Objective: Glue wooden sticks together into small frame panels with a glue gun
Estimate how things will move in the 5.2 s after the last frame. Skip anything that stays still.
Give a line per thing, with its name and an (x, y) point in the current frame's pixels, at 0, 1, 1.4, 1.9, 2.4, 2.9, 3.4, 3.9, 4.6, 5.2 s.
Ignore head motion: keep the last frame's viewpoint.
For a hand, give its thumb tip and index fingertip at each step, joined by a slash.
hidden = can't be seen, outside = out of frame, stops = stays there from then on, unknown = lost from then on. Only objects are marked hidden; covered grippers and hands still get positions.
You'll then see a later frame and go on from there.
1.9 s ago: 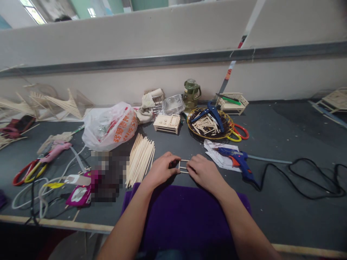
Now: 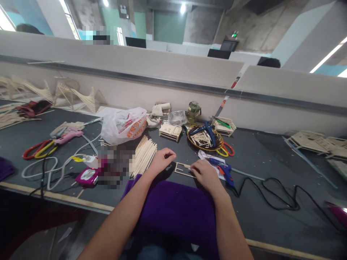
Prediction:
blue hot glue gun: (226, 171) (226, 171) (223, 168) (228, 166) (238, 159) (223, 162) (204, 170) stops
short wooden stick piece: hidden (187, 160) (181, 156) (179, 160) (180, 162) (175, 154) stops
left hand: (174, 157)/(176, 157) (189, 165)/(189, 159) (182, 159)/(183, 154) (180, 163)/(181, 158) (182, 165)/(183, 161) (176, 152)/(174, 150) stops
right hand: (192, 168)/(192, 171) (198, 157)/(198, 151) (228, 169)/(232, 178) (230, 169)/(233, 170) (236, 164)/(241, 161) (211, 163)/(211, 173) (197, 169)/(197, 166) stops

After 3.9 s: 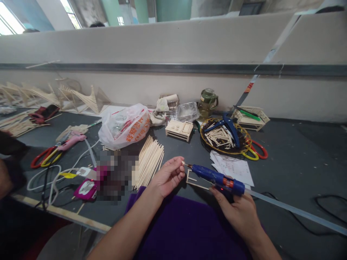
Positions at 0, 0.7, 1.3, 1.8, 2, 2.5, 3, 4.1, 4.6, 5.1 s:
short wooden stick piece: (183, 163) (183, 163) (184, 163) (183, 165) (183, 165) (185, 163) (184, 163) (190, 172) stops
left hand: (182, 161)/(182, 159) (182, 160)/(182, 159) (183, 161)/(184, 159) (183, 161)/(183, 160) (183, 161)/(183, 160) (183, 161)/(185, 159) (184, 163)/(185, 158) (191, 167)/(192, 167) stops
right hand: (214, 189)/(215, 178) (214, 189)/(214, 183) (215, 189)/(214, 181) (214, 189)/(214, 183) (214, 190)/(214, 179) (216, 189)/(215, 180) (216, 188)/(213, 181) (222, 194)/(221, 192) stops

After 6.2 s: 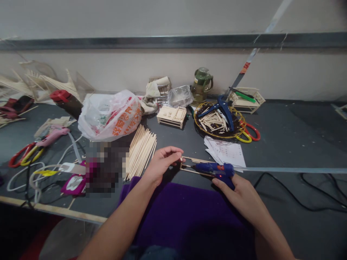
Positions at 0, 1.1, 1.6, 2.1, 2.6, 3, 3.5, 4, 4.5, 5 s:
blue hot glue gun: (218, 170) (253, 163) (243, 159) (255, 168) stops
short wooden stick piece: (181, 159) (181, 158) (190, 159) (193, 162) (197, 164) (195, 165) (193, 164) stops
left hand: (182, 153)/(184, 153) (181, 153)/(182, 151) (192, 156)/(191, 154) (195, 159)/(194, 151) (190, 157)/(190, 153) (186, 165)/(187, 165) stops
right hand: (216, 179)/(217, 178) (242, 170)/(241, 177) (245, 166)/(244, 166) (198, 157)/(194, 160) (200, 159)/(199, 163) (200, 160)/(198, 165) (198, 159)/(196, 164) (197, 158)/(195, 164) stops

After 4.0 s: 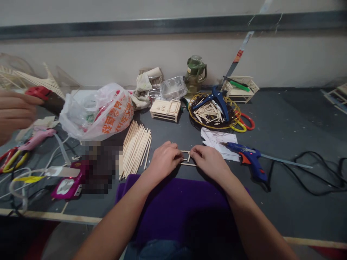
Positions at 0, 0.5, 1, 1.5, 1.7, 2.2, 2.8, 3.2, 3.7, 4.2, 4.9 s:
left hand: (183, 159)/(183, 161) (182, 158)/(182, 161) (182, 158)/(182, 161) (182, 158)/(182, 160) (182, 158)/(182, 160) (182, 158)/(182, 160) (182, 158)/(182, 160) (182, 158)/(182, 160) (182, 159)/(183, 160) (182, 158)/(182, 160) (176, 155)/(178, 155)
right hand: (193, 152)/(191, 157) (192, 153)/(191, 158) (191, 153)/(190, 158) (190, 154)/(189, 158) (190, 155)/(188, 158) (189, 157)/(188, 159) stops

